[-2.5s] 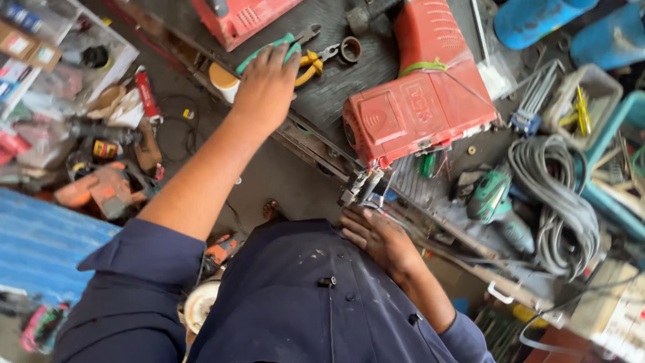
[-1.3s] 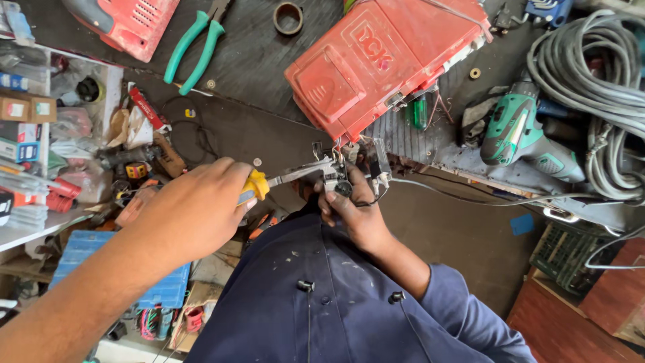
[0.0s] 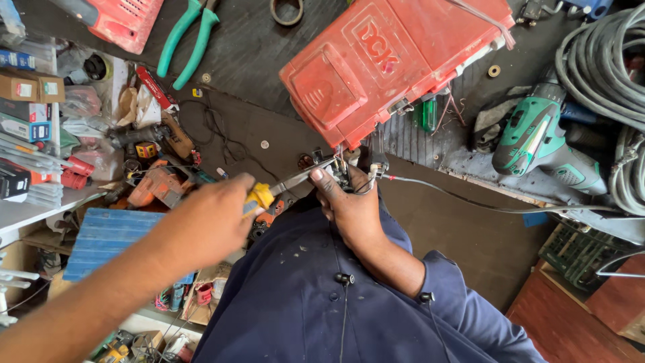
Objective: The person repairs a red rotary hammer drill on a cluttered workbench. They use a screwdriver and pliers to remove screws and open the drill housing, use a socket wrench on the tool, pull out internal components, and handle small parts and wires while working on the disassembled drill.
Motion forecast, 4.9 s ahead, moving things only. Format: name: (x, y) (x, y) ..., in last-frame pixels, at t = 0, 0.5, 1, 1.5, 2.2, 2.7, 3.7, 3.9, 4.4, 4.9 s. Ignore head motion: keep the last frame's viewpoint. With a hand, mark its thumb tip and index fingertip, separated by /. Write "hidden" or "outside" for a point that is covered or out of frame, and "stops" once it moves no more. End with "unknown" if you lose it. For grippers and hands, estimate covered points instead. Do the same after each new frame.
yellow-handled long-nose pliers: (266, 194) (266, 198) (268, 185) (267, 180) (277, 197) (259, 201) (234, 43) (232, 67) (307, 241) (310, 221)
black wired switch assembly: (337, 171) (335, 179) (337, 178) (338, 177) (338, 176) (368, 202) (383, 222) (357, 229) (339, 196) (375, 203)
left hand: (249, 215)/(243, 196) (253, 219)/(251, 192) (251, 206)/(247, 180) (255, 202)/(246, 175) (283, 212)/(263, 206) (263, 221)/(258, 200) (237, 85)/(208, 33) (237, 96)/(213, 63) (319, 254)/(311, 240) (316, 240)/(308, 220)
right hand: (316, 173)/(317, 180) (333, 178)/(326, 185) (329, 180)/(319, 185) (329, 180)/(322, 185) (330, 180)/(326, 187) (376, 209)/(371, 188) (408, 198)/(391, 188) (387, 219)/(386, 170) (365, 170)/(345, 167) (377, 159)/(363, 162)

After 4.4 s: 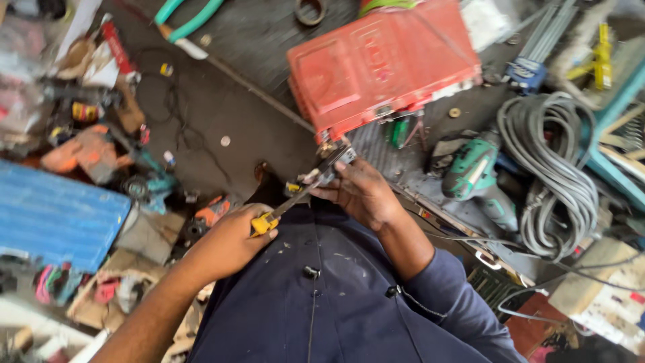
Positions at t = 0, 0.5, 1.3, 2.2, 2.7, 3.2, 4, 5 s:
yellow-handled long-nose pliers: (267, 221) (275, 202) (297, 214) (291, 216) (291, 211) (292, 215) (290, 209) (290, 207)
black wired switch assembly: (310, 182) (340, 197) (342, 201) stops
left hand: (276, 235)/(270, 221) (277, 221)/(271, 202) (303, 231)/(294, 212) (282, 228)/(294, 209) (293, 227)/(285, 207) (294, 233)/(292, 208) (281, 219)/(288, 199) (293, 222)/(289, 202)
right hand: (341, 162)/(321, 157) (352, 155)/(338, 158) (356, 151)/(342, 162) (360, 149)/(336, 160) stops

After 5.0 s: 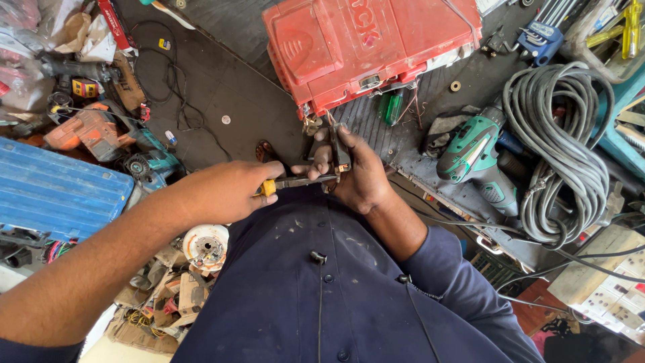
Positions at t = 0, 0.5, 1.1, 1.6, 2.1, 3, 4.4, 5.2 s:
red rotary hammer drill: (373, 35) (373, 35) (373, 35) (373, 35) (373, 35) (373, 35) (373, 35) outside
yellow-handled long-nose pliers: (271, 187) (275, 193) (276, 181) (278, 187) (277, 205) (240, 97) outside outside
black wired switch assembly: (328, 182) hidden hidden hidden (344, 191) outside hidden hidden
left hand: (274, 202)/(271, 182) (290, 216)/(284, 201) (269, 187)/(277, 173) (281, 210)/(286, 199) (264, 216)/(283, 207) (260, 126)/(254, 74) outside (300, 27)/outside
right hand: (343, 123)/(315, 135) (347, 126)/(321, 137) (343, 123)/(324, 137) (341, 122)/(326, 139) (384, 114)/(308, 140) outside unknown

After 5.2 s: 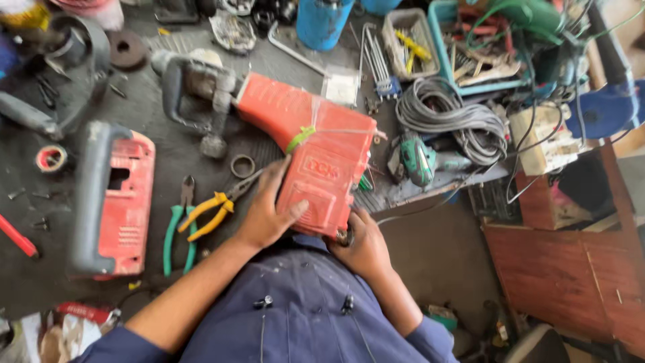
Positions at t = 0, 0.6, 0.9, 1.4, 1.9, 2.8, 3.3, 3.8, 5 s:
red rotary hammer drill: (314, 141) (329, 140) (341, 147) (411, 146) (432, 119) (422, 139) (378, 158) (378, 158) (342, 171)
long silver hex key: (296, 55) (296, 55) (296, 55) (296, 55) (296, 55) (296, 55) (324, 63) (451, 20) (333, 25)
green-handled screwdriver: (364, 184) (364, 184) (364, 184) (364, 184) (366, 200) (367, 127) stops
left hand: (307, 206)/(288, 159) (296, 171)/(290, 148) (302, 179)/(297, 146) (454, 135)/(428, 58) (412, 170)/(438, 90) (407, 194)/(410, 126) (316, 202)/(293, 179) (520, 53)/outside (358, 141)/(358, 143)
right hand: (328, 240)/(340, 215) (328, 251)/(333, 198) (334, 237)/(335, 202) (441, 116)/(394, 106) (388, 210)/(372, 180) (375, 119)/(387, 102) (338, 75)/(342, 72) (448, 140)/(429, 138) (378, 210)/(413, 129)

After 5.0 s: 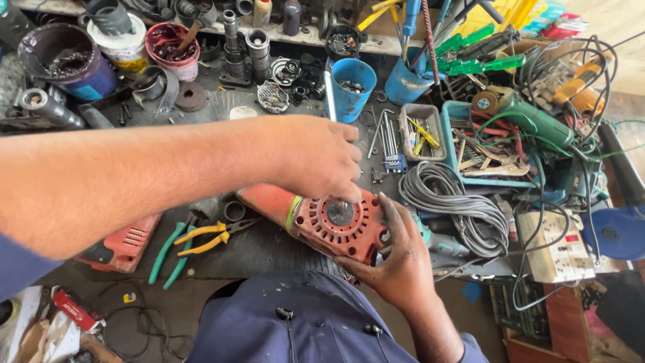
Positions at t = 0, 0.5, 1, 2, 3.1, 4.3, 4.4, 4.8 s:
red rotary hammer drill: (312, 217) (323, 223) (345, 223) (349, 217) (306, 203) (258, 189) (267, 194) (294, 201)
long silver hex key: (331, 103) (376, 106) (286, 104) (262, 130) (281, 153) (282, 156) (289, 161) (282, 196)
left hand: (327, 192)/(329, 194) (346, 204)/(342, 204) (319, 204)/(316, 203) (337, 205)/(331, 198) (242, 125)/(216, 98) (314, 177)/(321, 169) (327, 184)/(321, 173) (326, 187)/(319, 166)
right hand: (339, 261)/(382, 194) (340, 260)/(381, 193) (342, 259)/(381, 189) (340, 257)/(380, 188) (358, 194)/(359, 156) (327, 218)/(321, 168) (361, 164)/(346, 141) (150, 173)/(154, 161)

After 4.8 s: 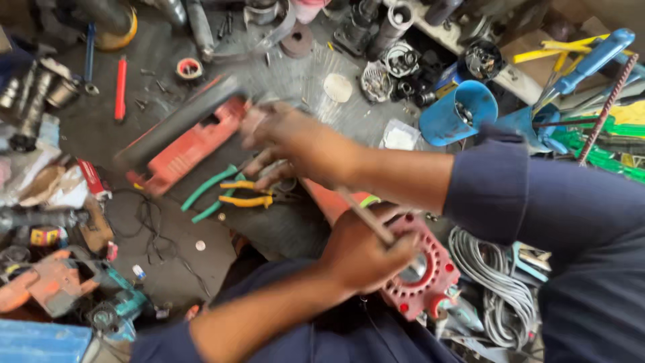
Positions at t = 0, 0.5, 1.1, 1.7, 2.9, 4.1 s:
red rotary hammer drill: (388, 242) (369, 232) (370, 242) (371, 214) (372, 219) (387, 211)
long silver hex key: (361, 212) (358, 190) (350, 188) (373, 221) (298, 285) (291, 294)
red housing with gray handle: (186, 136) (186, 136) (186, 136) (116, 107) (137, 128) (137, 128)
left hand: (423, 240)/(419, 207) (422, 232)/(417, 216) (260, 219)/(255, 214) (94, 110)/(68, 75) (278, 288)/(266, 280) (293, 280)/(272, 274)
right hand: (256, 136)/(256, 114) (321, 76)/(321, 23) (353, 214)/(348, 197) (408, 294)/(460, 219) (350, 317)/(383, 292) (354, 214)/(408, 177)

